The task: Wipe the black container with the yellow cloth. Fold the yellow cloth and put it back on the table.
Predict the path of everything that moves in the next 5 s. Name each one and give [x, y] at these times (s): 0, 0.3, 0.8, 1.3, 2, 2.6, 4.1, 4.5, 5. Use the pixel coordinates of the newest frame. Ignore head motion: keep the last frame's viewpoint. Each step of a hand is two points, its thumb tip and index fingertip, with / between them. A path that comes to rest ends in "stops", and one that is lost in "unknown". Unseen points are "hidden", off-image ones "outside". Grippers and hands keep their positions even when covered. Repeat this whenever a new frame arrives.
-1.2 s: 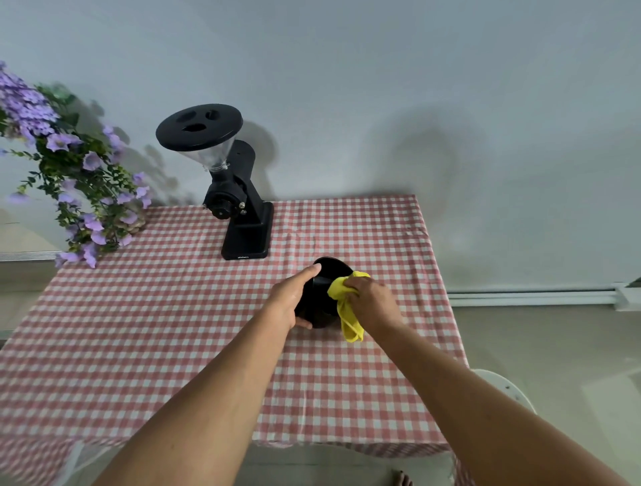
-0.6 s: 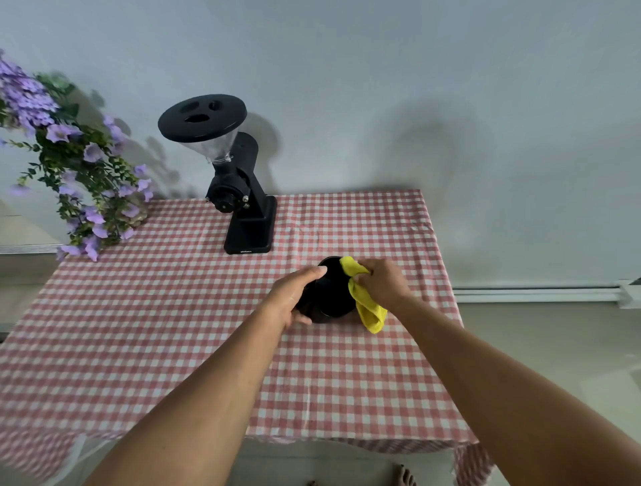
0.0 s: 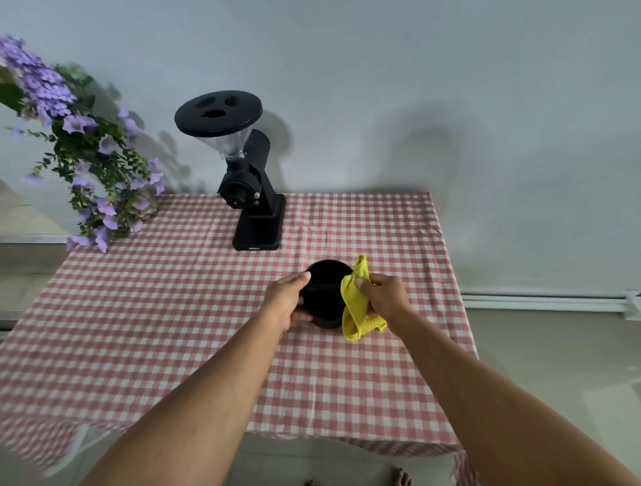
black round container: [327, 293] [329, 293] [328, 293] [337, 302] stops
yellow cloth: [358, 301] [369, 301] [363, 300] [404, 287] [439, 281] [482, 286] [437, 263] [448, 270] [454, 282]
left hand: [312, 274]/[310, 276] [308, 279]/[304, 278] [308, 281]/[301, 282] [342, 251]/[336, 229] [414, 263]/[412, 259] [465, 310]/[457, 299] [384, 231]/[360, 226] [383, 225]/[356, 225] [405, 241]/[411, 243]
right hand: [359, 279]/[356, 285] [375, 280]/[368, 289] [356, 275]/[358, 282] [411, 266]/[407, 261] [475, 255]/[463, 252] [499, 260]/[496, 255] [542, 248]/[532, 268] [555, 235]/[542, 270] [510, 252]/[498, 257]

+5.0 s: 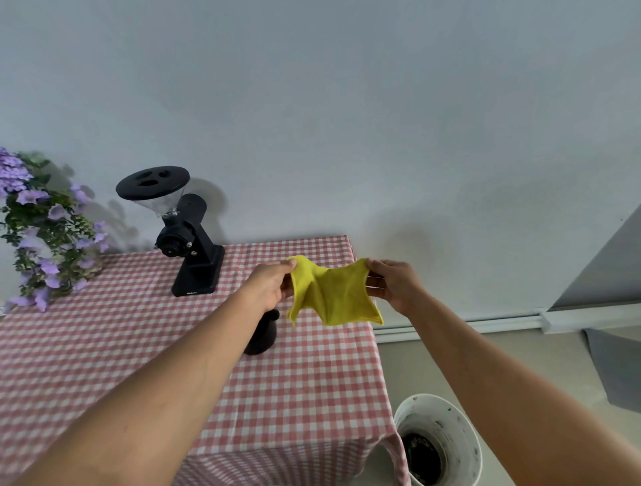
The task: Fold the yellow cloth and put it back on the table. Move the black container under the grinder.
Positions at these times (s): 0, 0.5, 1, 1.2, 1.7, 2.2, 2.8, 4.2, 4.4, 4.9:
black round container: [260, 333] [260, 333] [260, 333] [260, 333] [260, 333] [260, 333] [260, 333] [260, 333] [260, 333] [240, 318]
yellow cloth: [334, 293] [331, 302] [322, 297] [323, 291] [333, 325] [327, 371] [333, 373] [322, 374] stops
left hand: [296, 266]/[299, 266] [333, 273]/[334, 274] [319, 273]/[323, 269] [315, 264]/[322, 264] [302, 306]/[306, 305] [295, 354]/[296, 350] [322, 359]/[308, 359] [290, 356]/[295, 344] [241, 321]/[241, 303] [216, 317]/[221, 304]
right hand: [366, 265]/[361, 270] [347, 288]/[330, 275] [358, 285]/[350, 267] [359, 302]/[347, 277] [356, 302]/[355, 300] [365, 375]/[351, 356] [362, 373]/[358, 367] [309, 331]/[313, 322] [276, 308]/[282, 304] [264, 304]/[262, 300]

